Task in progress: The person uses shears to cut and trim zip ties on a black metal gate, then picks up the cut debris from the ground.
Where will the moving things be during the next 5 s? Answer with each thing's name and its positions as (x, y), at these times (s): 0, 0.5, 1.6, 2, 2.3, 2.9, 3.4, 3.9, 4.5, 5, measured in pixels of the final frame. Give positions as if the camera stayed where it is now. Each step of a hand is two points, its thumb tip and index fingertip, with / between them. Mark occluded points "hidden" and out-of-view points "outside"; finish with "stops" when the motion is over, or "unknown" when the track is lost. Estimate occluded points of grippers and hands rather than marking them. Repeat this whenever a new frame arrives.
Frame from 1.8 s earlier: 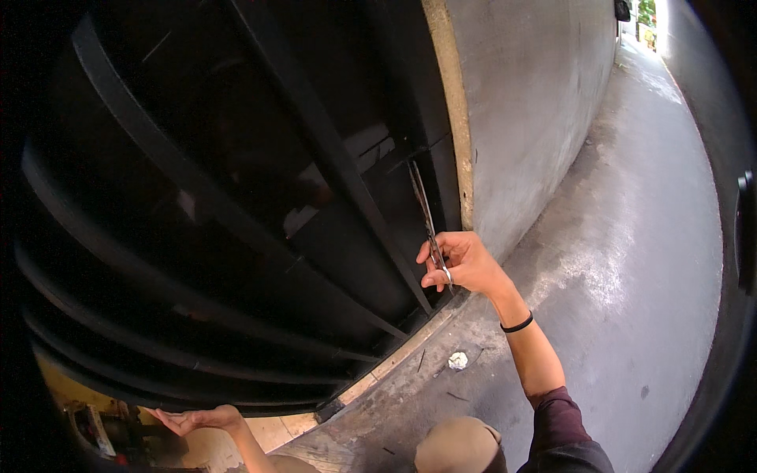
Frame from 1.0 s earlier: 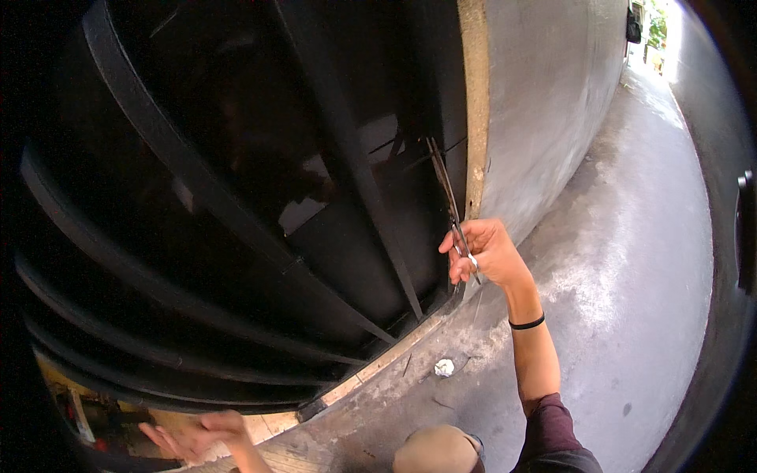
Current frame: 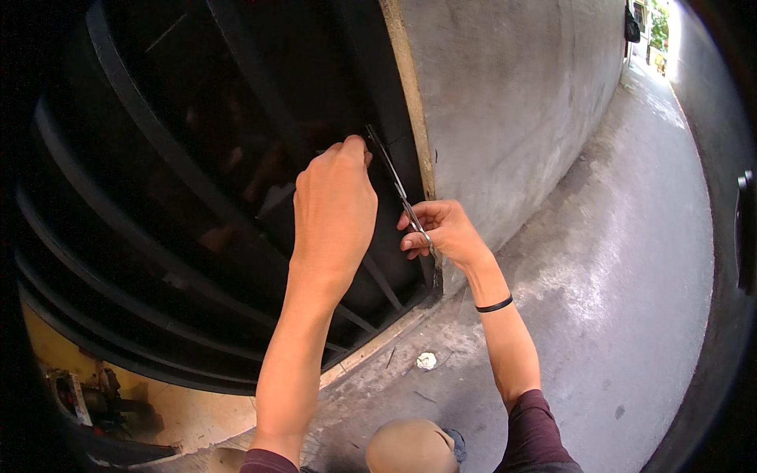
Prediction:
silver metal shears: (402, 194) (396, 193) (403, 193) (406, 196) (479, 285) (500, 396) (486, 373) (512, 384) (399, 298) (433, 348)
left hand: (356, 155)/(354, 156) (357, 154)/(356, 157) (354, 155)/(357, 160) (354, 155)/(353, 161) (361, 268)/(362, 268) (411, 374)/(407, 371) (373, 361)/(367, 353) (394, 361)/(388, 346) (419, 304)/(429, 291) (456, 299)/(459, 309)
right hand: (400, 241)/(400, 226) (387, 236)/(397, 234) (394, 227)/(395, 214) (392, 232)/(400, 225) (435, 335)/(447, 308) (483, 423)/(510, 406) (466, 389)/(486, 381) (495, 394)/(497, 390) (396, 340)/(398, 314) (407, 367)/(406, 349)

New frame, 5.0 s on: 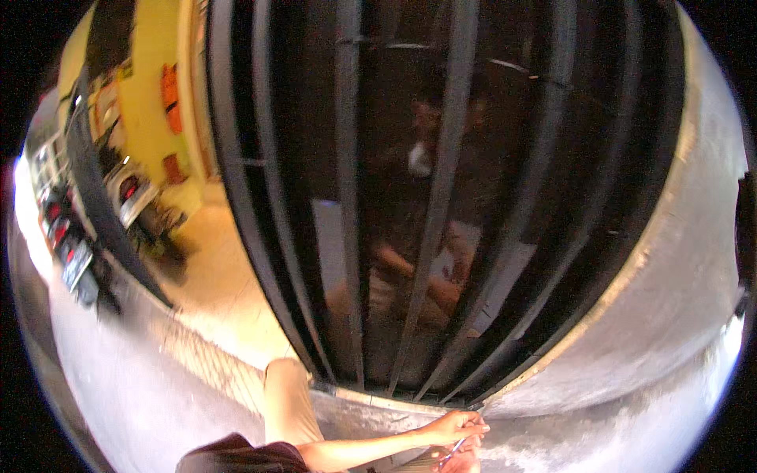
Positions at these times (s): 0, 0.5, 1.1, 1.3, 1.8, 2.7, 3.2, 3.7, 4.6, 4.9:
silver metal shears: (462, 440) (489, 432) (585, 309) (592, 296) (608, 283) (593, 317) (574, 282) (554, 207) (560, 151) (569, 150)
left hand: (489, 429)/(483, 434) (506, 418)/(511, 406) (615, 235)/(602, 232) (616, 233)/(603, 242) (618, 234)/(604, 245) (591, 263)/(581, 271) (450, 395)/(450, 391) (594, 113)/(584, 98) (628, 122)/(614, 103) (623, 115)/(612, 100)
right hand: (446, 438)/(451, 431) (466, 447)/(476, 444) (558, 342)/(561, 339) (565, 330)/(562, 320) (590, 312)/(585, 306) (564, 351)/(567, 340) (532, 333)/(541, 316) (519, 246)/(531, 234) (524, 178)/(534, 182) (530, 175)/(539, 187)

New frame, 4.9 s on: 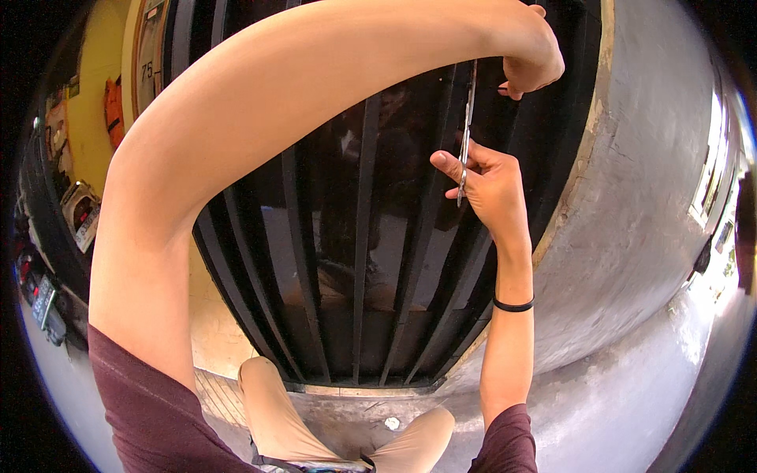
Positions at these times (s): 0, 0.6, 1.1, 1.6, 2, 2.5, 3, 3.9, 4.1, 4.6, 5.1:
silver metal shears: (467, 130) (466, 128) (496, 176) (431, 207) (314, 175) (315, 103) (318, 99) (334, 103) (354, 181) (467, 435) (474, 447)
thin black zip tie tail: hidden hidden hidden hidden (314, 61) (336, 54) (350, 56) (405, 48) (366, 243) (340, 407) hidden
left hand: (519, 95)/(509, 84) (514, 94)/(508, 87) (559, 95)/(552, 92) (329, 161)/(336, 139) (333, 58)/(332, 55) (335, 57)/(351, 56) (336, 52)/(365, 48) (406, 39)/(415, 38) (399, 10)/(406, 9) (344, 407)/(342, 405) (365, 409)/(363, 403)
right hand: (432, 154)/(445, 164) (429, 154)/(449, 163) (453, 212)/(476, 184) (388, 268)/(396, 259) (288, 219)/(318, 216) (274, 149)/(306, 137) (279, 146)/(315, 126) (292, 147)/(327, 123) (320, 227)/(352, 191) (452, 426)/(458, 426) (448, 441)/(453, 443)

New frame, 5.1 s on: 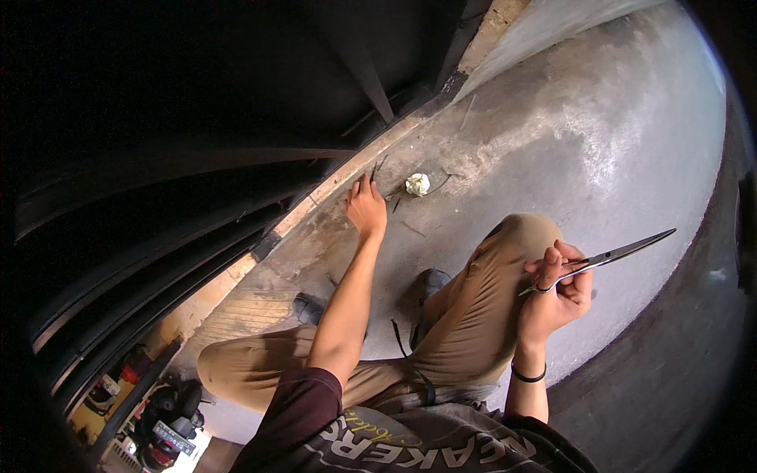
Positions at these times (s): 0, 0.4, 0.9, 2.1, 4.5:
silver metal shears: (601, 260) (607, 262) (529, 195) (560, 154) (598, 347)
left hand: (373, 183)/(364, 174) (373, 178)/(371, 178) (392, 238)/(384, 234) unknown
right hand: (549, 251)/(557, 246) (559, 250)/(568, 247) (496, 201)/(502, 202) (538, 133)/(545, 122) (476, 383)/(564, 338)

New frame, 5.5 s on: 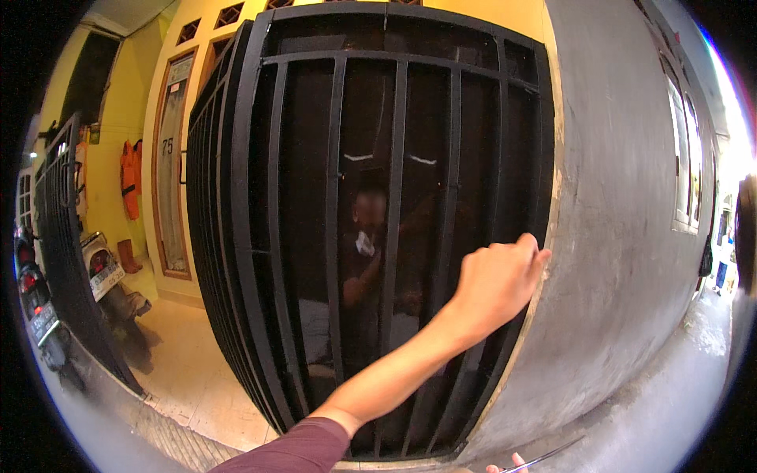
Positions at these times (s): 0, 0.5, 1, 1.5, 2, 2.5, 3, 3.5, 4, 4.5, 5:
silver metal shears: (530, 462) (561, 292) (655, 143) (686, 216) (595, 128) (607, 130) (607, 109) (597, 101) (585, 89) (588, 117) (599, 109)
thin black zip tie tail: hidden hidden hidden hidden hidden (557, 111) (551, 110) (544, 105) (541, 105) (543, 101) (552, 107)
left hand: (542, 256)/(524, 261) (348, 41)/(352, 47) (473, 90)/(476, 111) (528, 107)/(517, 125) (544, 107)/(543, 125) (554, 104)/(555, 119) (546, 104)/(548, 117) (541, 100)/(543, 111) (542, 106)/(539, 107) (540, 94)/(539, 107) (552, 104)/(552, 112)
right hand: (490, 468)/(514, 456) (529, 318)/(548, 302) (661, 158)/(672, 145) (700, 218)/(687, 235) (606, 109)/(605, 143) (634, 109)/(625, 134) (621, 86)/(617, 119) (610, 83)/(608, 112) (598, 79)/(601, 97) (608, 100)/(605, 120) (615, 103)/(617, 115)

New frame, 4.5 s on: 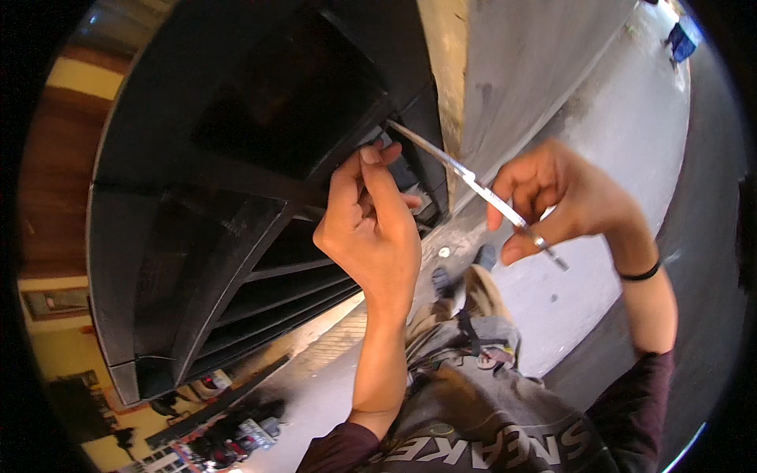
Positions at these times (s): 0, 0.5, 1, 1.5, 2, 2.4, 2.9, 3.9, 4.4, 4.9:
silver metal shears: (473, 181) (502, 153) (502, 153) (494, 163) (486, 168) (507, 241) (547, 302) (494, 217) (524, 41) outside
thin black zip tie tail: (380, 137) (400, 132) (402, 137) (391, 137) (373, 147) (337, 233) hidden hidden hidden hidden
left hand: (373, 154)/(375, 141) (402, 155)/(401, 142) (403, 157)/(400, 144) (386, 159)/(388, 145) (370, 171)/(372, 155) (321, 242)/(332, 234) (424, 272)/(421, 268) (387, 199)/(389, 184) (380, 8)/(383, 27) (357, 16)/(378, 28)
right hand: (505, 260)/(498, 224) (528, 214)/(529, 198) (532, 213)/(535, 196) (527, 222)/(524, 214) (492, 234)/(522, 222) (530, 304)/(545, 284) (519, 332)/(526, 333) (469, 268)/(484, 258) (570, 112)/(600, 83) (565, 60)/(574, 18)

